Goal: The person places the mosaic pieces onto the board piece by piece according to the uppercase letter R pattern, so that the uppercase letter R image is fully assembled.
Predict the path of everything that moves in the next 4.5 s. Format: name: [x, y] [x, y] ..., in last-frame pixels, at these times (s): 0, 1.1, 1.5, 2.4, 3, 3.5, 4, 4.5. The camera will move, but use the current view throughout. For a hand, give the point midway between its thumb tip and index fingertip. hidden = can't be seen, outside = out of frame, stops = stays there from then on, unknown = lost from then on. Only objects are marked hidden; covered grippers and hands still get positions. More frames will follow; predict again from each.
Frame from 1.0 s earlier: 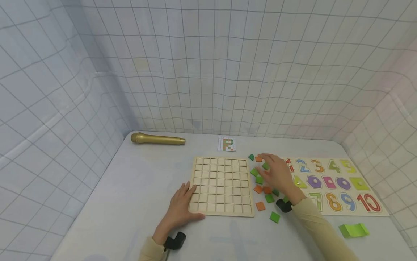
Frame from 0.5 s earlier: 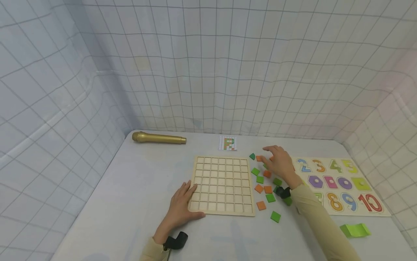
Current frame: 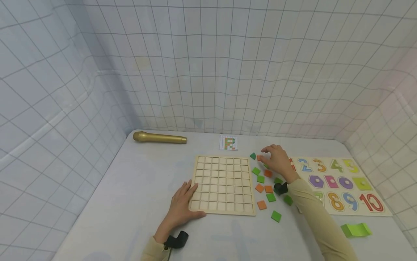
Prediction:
orange square mosaic tile: [259, 158] [260, 159] [260, 158] [247, 157] [223, 162] [216, 165] stops
right hand: [253, 155] [253, 158] [253, 158] [240, 157] [216, 162] [208, 166] stops

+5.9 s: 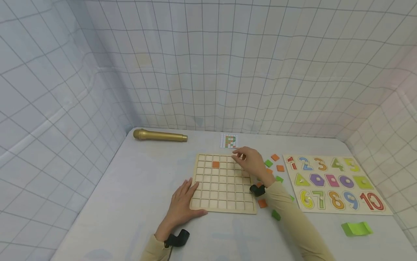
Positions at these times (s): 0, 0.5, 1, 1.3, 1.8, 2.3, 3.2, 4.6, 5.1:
green square mosaic tile: [257, 170] [257, 170] [257, 170] [257, 170] [257, 169] [256, 169] [253, 162] [215, 171] [215, 172]
right hand: [226, 156] [245, 159] [250, 164] [250, 167] [249, 170] [250, 170] [246, 164] [210, 170] [210, 171]

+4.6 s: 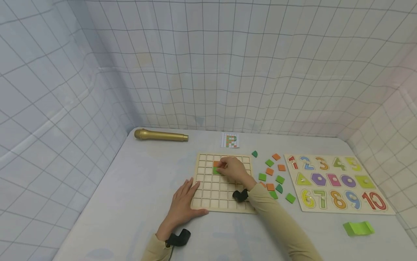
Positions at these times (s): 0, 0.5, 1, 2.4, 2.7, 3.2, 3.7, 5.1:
orange square mosaic tile: [270, 171] [270, 171] [270, 171] [270, 171] [270, 171] [270, 172] [270, 171] [251, 169]
right hand: [211, 170] [211, 170] [217, 167] [264, 165] [264, 167] [263, 170] [263, 171] [245, 170]

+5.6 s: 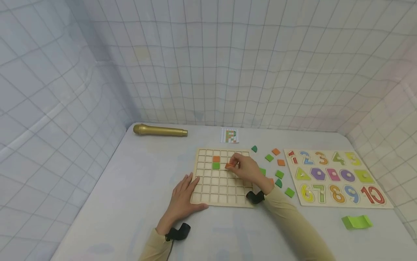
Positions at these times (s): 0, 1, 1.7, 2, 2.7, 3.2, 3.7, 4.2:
orange square mosaic tile: [229, 166] [215, 172] stops
right hand: [222, 166] [209, 171] [210, 173] [209, 174] [221, 165] [239, 159] [253, 161] [255, 169]

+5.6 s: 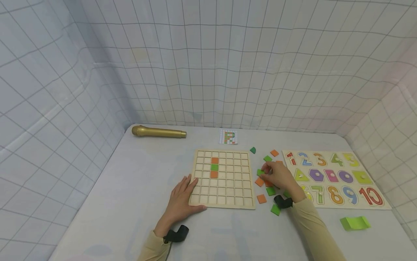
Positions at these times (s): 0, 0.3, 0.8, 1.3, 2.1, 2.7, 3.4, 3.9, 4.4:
green square mosaic tile: [260, 173] [260, 171] [261, 171] [260, 171] [245, 168] [218, 177] [213, 181] stops
right hand: [254, 174] [254, 173] [254, 172] [253, 171] [239, 170] [213, 178] [207, 181] stops

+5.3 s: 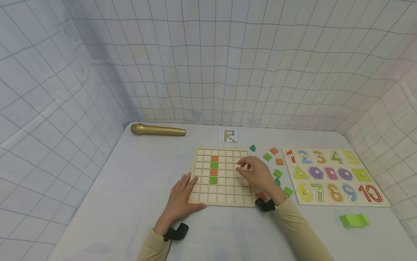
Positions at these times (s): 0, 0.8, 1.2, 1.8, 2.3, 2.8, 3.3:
orange square mosaic tile: [259, 180] [259, 180] [259, 180] [260, 180] [260, 177] [260, 176] [248, 175]
right hand: [230, 167] [249, 170] [251, 175] [251, 180] [252, 178] [252, 176] [241, 176]

